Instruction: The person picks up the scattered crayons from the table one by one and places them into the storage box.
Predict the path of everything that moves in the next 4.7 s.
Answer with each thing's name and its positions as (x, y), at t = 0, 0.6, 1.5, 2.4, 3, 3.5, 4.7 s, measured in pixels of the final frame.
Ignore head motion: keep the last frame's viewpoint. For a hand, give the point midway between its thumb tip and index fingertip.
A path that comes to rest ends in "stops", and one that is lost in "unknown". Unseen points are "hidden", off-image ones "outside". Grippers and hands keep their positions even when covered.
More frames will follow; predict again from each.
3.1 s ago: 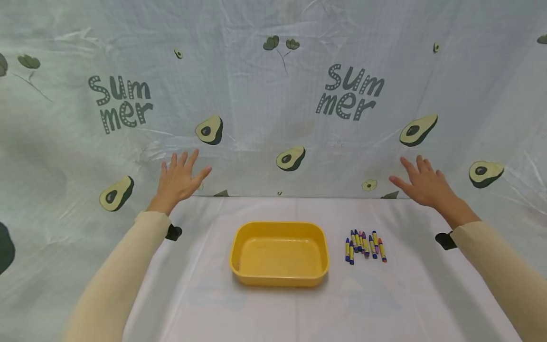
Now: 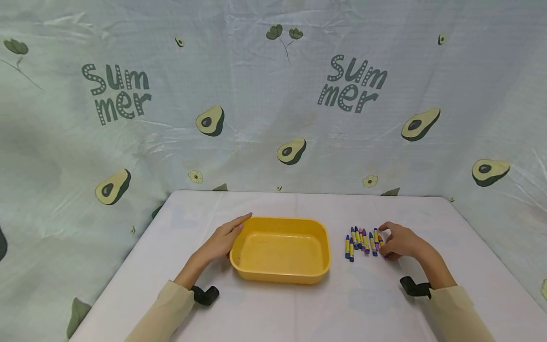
red-tipped crayon with yellow wrapper: (382, 244) (385, 245) (375, 233) (318, 202) (281, 201) (263, 223) (239, 250)
right hand: (375, 240) (380, 242) (366, 230) (313, 207) (277, 207) (261, 225) (265, 234)

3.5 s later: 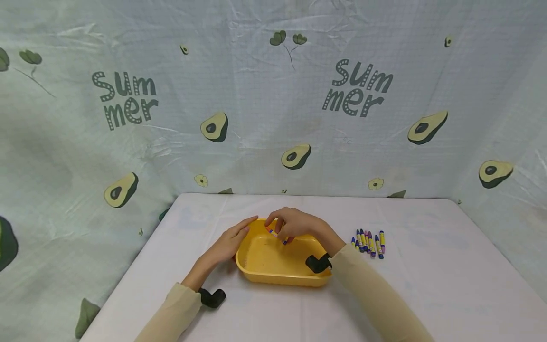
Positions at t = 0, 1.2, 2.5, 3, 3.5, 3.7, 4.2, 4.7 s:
red-tipped crayon with yellow wrapper: (278, 237) (252, 272) stops
right hand: (268, 233) (272, 242) (372, 228) (377, 235) (378, 237) stops

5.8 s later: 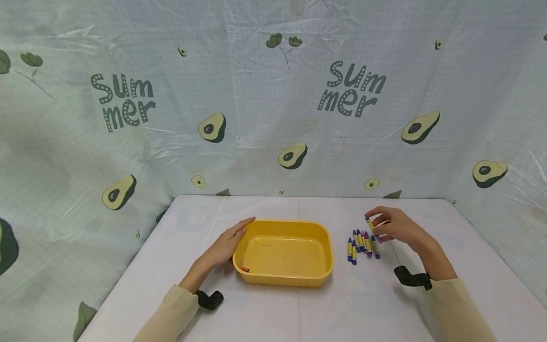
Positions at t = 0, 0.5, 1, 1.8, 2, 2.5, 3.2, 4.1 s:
light purple crayon with yellow wrapper: (373, 229) (330, 220) (287, 225) (268, 244) (268, 248) (253, 266) stops
right hand: (364, 224) (321, 217) (278, 223) (261, 245) (259, 248) (260, 250) (299, 230) (361, 231)

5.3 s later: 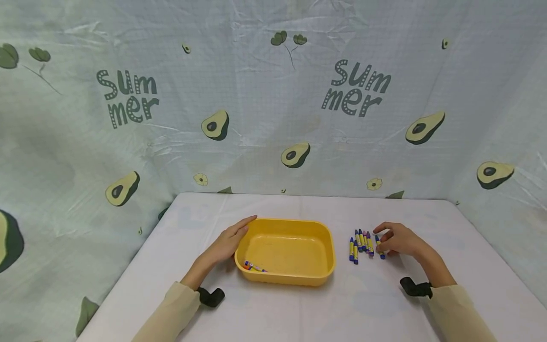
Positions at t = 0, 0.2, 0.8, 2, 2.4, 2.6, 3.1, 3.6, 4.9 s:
blue crayon with yellow wrapper: (380, 247) (382, 246) (383, 244) (378, 231) (374, 231) (368, 231) (341, 220) (305, 218) (271, 244)
right hand: (371, 241) (374, 242) (375, 239) (370, 227) (365, 226) (360, 225) (332, 217) (296, 216) (263, 242)

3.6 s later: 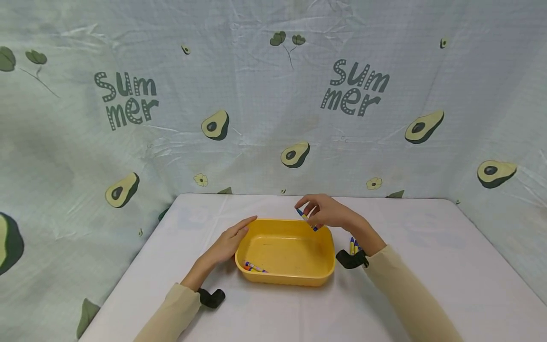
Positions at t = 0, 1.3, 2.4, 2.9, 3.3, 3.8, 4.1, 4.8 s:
blue crayon with yellow wrapper: (307, 219) (272, 246) (270, 254) stops
right hand: (298, 218) (264, 245) (281, 229) (322, 221) (350, 224) (361, 229) (363, 232) (371, 236)

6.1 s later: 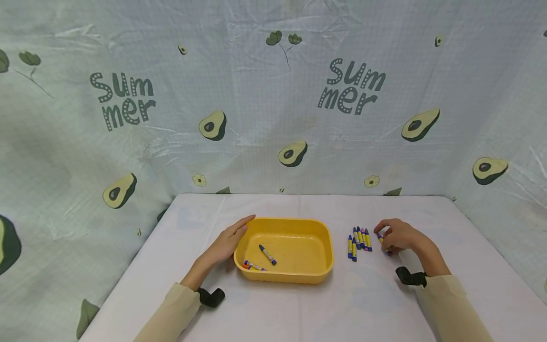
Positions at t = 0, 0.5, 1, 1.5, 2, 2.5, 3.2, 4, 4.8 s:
dark purple crayon with yellow wrapper: (383, 242) (383, 239) (385, 236) (383, 236) (376, 235) (349, 224) (302, 223) (278, 242) (274, 255)
right hand: (375, 240) (374, 237) (375, 232) (374, 231) (366, 230) (340, 221) (294, 221) (270, 243) (268, 248)

